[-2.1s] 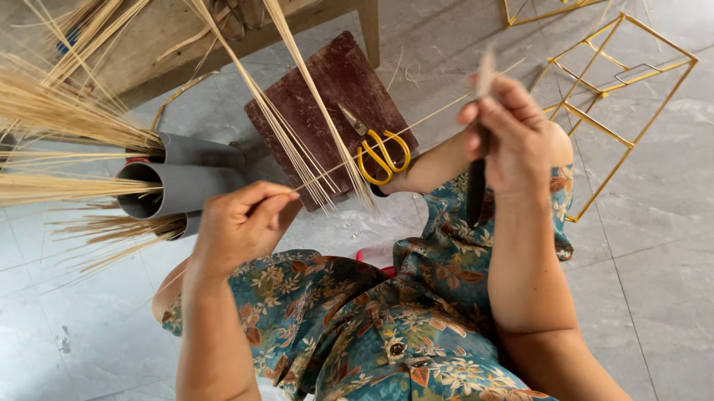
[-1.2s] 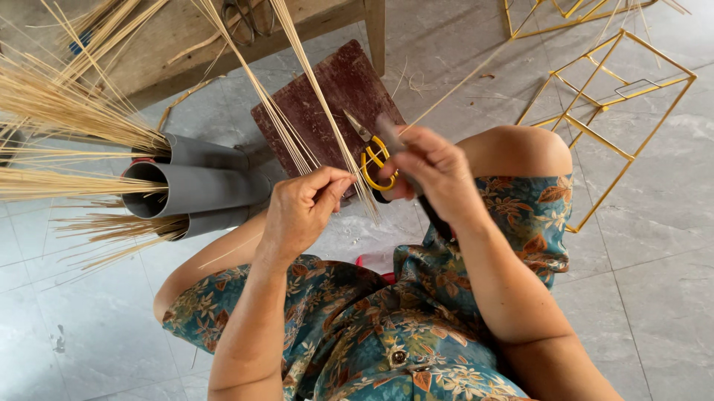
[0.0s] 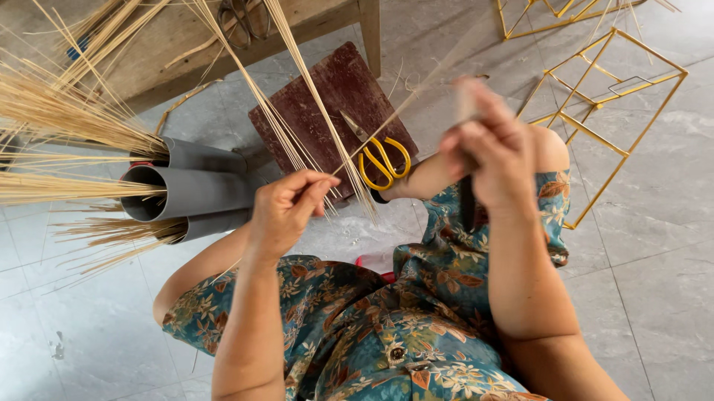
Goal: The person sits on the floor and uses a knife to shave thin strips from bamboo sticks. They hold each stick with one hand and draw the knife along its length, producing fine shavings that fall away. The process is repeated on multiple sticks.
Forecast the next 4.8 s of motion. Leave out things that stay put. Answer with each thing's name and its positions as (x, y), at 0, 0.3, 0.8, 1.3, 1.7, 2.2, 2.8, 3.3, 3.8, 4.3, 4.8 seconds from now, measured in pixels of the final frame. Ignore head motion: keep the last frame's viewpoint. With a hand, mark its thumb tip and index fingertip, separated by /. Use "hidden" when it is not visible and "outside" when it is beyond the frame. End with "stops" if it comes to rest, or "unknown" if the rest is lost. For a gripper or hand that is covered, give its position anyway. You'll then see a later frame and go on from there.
black-handled knife: (467, 159) (410, 183) (443, 161) (444, 162) (422, 177) (422, 180) (442, 164) (469, 148) (438, 174) (449, 166) (416, 185)
thin bamboo strip: (351, 157) (373, 160) (383, 151) (384, 153) (380, 160) (385, 161) (389, 150) (389, 154) (397, 154) (375, 166) (379, 166)
left hand: (328, 183)/(337, 181) (349, 178)/(357, 174) (331, 187)/(341, 188) (332, 191)/(340, 194) (347, 187)/(353, 191) (348, 190)/(354, 194) (330, 192)/(339, 194) (322, 200)/(331, 204) (355, 187)/(359, 191) (339, 192)/(347, 196) (354, 182)/(360, 182)
right hand: (469, 125)/(464, 88) (396, 158)/(385, 135) (439, 130)/(428, 113) (438, 129)/(428, 114) (411, 148)/(401, 134) (411, 152)/(401, 142) (432, 135)/(421, 122) (473, 114)/(463, 97) (426, 145)/(415, 129) (443, 134)/(435, 116) (403, 162)/(393, 148)

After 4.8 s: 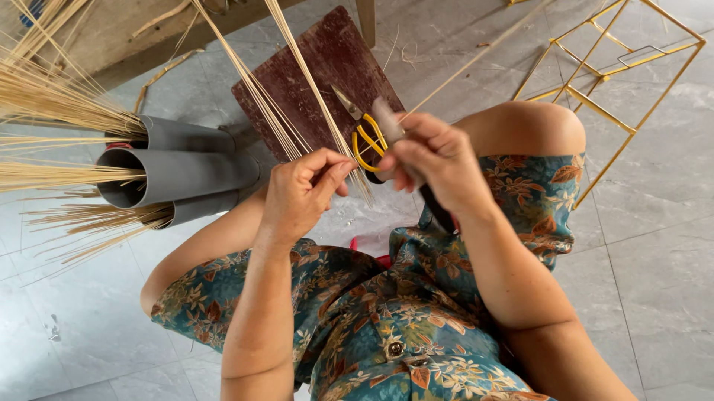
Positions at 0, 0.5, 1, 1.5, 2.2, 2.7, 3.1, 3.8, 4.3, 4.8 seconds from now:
black-handled knife: (413, 167) (414, 166) (412, 166) (422, 158) (399, 170) (413, 161) (410, 159) (401, 169) (408, 164) (474, 128)
thin bamboo strip: (374, 147) (375, 145) (371, 145) (373, 140) (366, 146) (360, 148) (372, 137) (365, 136) (360, 141) (341, 152)
left hand: (347, 164)/(353, 164) (350, 163)/(354, 166) (346, 163)/(350, 170) (343, 163)/(347, 169) (342, 165)/(347, 172) (308, 184)/(316, 188) (329, 174)/(329, 148) (326, 169)/(334, 169) (329, 168)/(335, 156) (304, 173)/(310, 165)
right hand: (399, 143)/(389, 127) (402, 141)/(393, 118) (401, 142)/(390, 121) (415, 129)/(405, 106) (386, 147)/(374, 131) (405, 133)/(393, 112) (402, 132)/(391, 112) (396, 143)/(387, 120) (400, 138)/(389, 115) (472, 98)/(467, 67)

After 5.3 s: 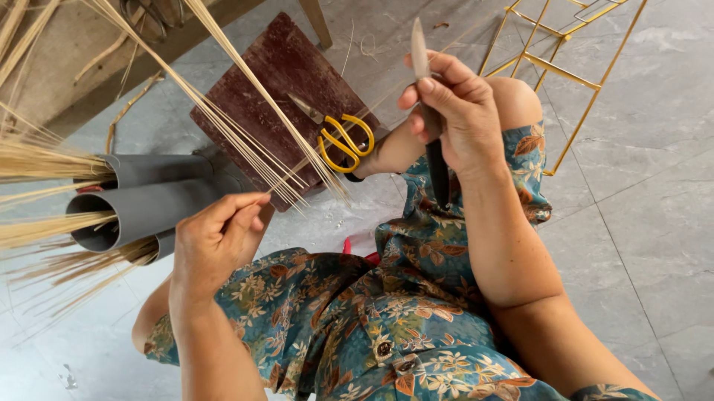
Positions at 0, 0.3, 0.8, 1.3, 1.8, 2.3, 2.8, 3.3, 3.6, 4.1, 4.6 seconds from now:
black-handled knife: (430, 115) (426, 118) (383, 161) (393, 148) (399, 157) (378, 164) (386, 162) (407, 147) (407, 135) (450, 110) (432, 123)
thin bamboo strip: (318, 153) (326, 146) (321, 146) (330, 146) (333, 151) (337, 148) (342, 148) (341, 146) (342, 139) (236, 154) (238, 122)
left hand: (258, 203)/(264, 193) (263, 197)/(269, 191) (295, 177)/(306, 173) (290, 186)/(300, 185) (301, 181)/(313, 180) (306, 179)/(317, 179) (305, 182)/(317, 183) (309, 177)/(319, 176) (306, 179)/(317, 176) (241, 161)/(253, 155) (242, 128)/(244, 120)
right hand: (422, 82)/(410, 63) (420, 83)/(411, 63) (366, 141)/(349, 112) (379, 120)/(366, 99) (383, 134)/(368, 99) (362, 143)/(348, 127) (374, 136)/(361, 119) (390, 119)/(377, 95) (389, 110)/(375, 96) (448, 74)/(438, 54) (421, 84)/(412, 72)

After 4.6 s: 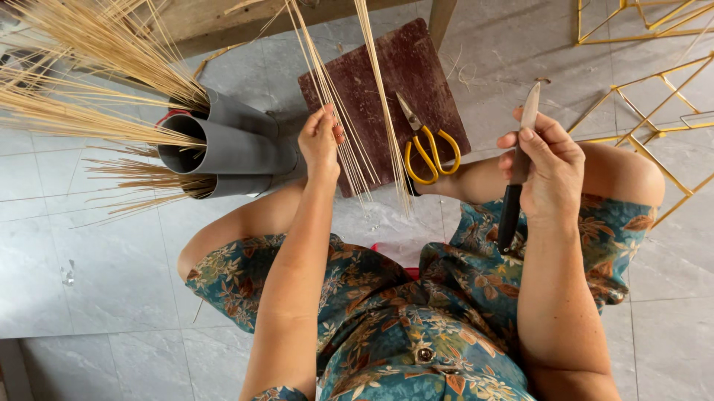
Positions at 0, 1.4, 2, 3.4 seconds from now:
black-handled knife: (520, 167) (505, 173) (502, 174) (461, 191)
thin bamboo strip: hidden hidden (368, 87) (342, 57)
left hand: (329, 107)/(333, 100) (379, 100)/(379, 105) (371, 94)/(368, 94) (388, 84)/(392, 78)
right hand: (525, 128)/(520, 113) (508, 135)/(501, 122) (504, 133)/(497, 122) (456, 159)/(445, 138)

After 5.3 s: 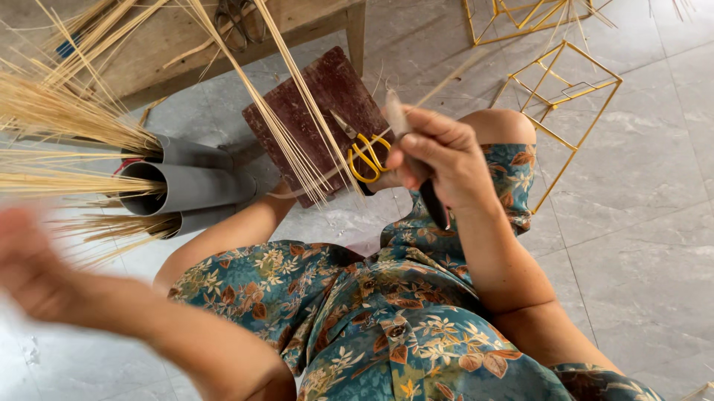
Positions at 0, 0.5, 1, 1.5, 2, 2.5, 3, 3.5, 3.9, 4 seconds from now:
black-handled knife: (416, 162) (467, 137) (413, 170) (410, 157) (448, 150) (462, 162) (453, 150) (503, 138) (438, 166) (427, 164)
thin bamboo strip: (363, 156) (362, 142) (279, 123) (376, 134) (384, 144) (355, 124) (377, 136) (365, 145) (369, 145) (381, 147)
left hand: (108, 219)/(89, 190) (336, 165)/(345, 156) (274, 86)/(283, 68) (374, 130)/(383, 117) (362, 158)/(374, 161) (341, 137)/(348, 127) (360, 146)/(365, 137) (329, 162)/(335, 156) (349, 157)/(355, 152) (363, 158)/(367, 150)
right hand: (409, 136)/(395, 108) (463, 103)/(458, 70) (401, 144)/(387, 129) (403, 144)/(396, 103) (446, 119)/(439, 101) (458, 134)/(452, 90) (450, 121)/(443, 97) (515, 99)/(509, 79) (435, 141)/(428, 106) (426, 137)/(417, 111)

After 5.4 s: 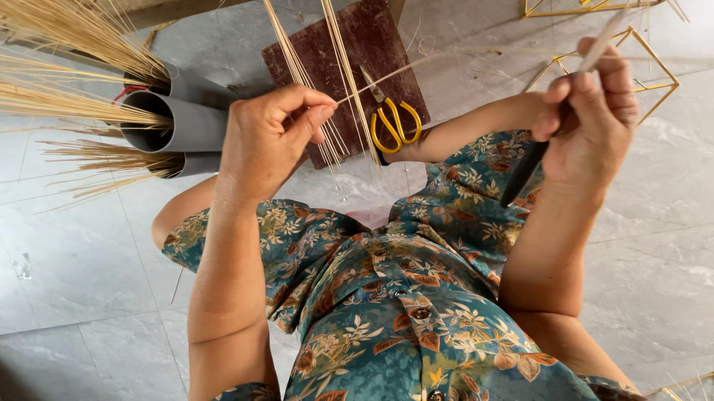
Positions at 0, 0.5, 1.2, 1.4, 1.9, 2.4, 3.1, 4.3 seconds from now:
black-handled knife: (561, 111) (442, 145) (464, 133) (511, 118) (424, 137) (358, 168) (415, 149) (439, 130)
thin bamboo strip: (385, 77) (392, 118) (416, 104) (403, 94) (434, 93) (356, 181) (379, 77) (258, 66)
left hand: (331, 107)/(335, 108) (360, 132)/(372, 124) (316, 138)/(322, 140) (242, 134)/(247, 132) (237, 111)/(237, 85) (423, 13)/outside (480, 241)/(512, 233) (389, 184)/(413, 175)
right hand: (577, 74)/(578, 55) (438, 117)/(433, 90) (462, 101)/(457, 80) (524, 81)/(522, 57) (420, 128)/(414, 108) (362, 174)/(348, 159) (412, 130)/(382, 115) (433, 87)/(408, 76)

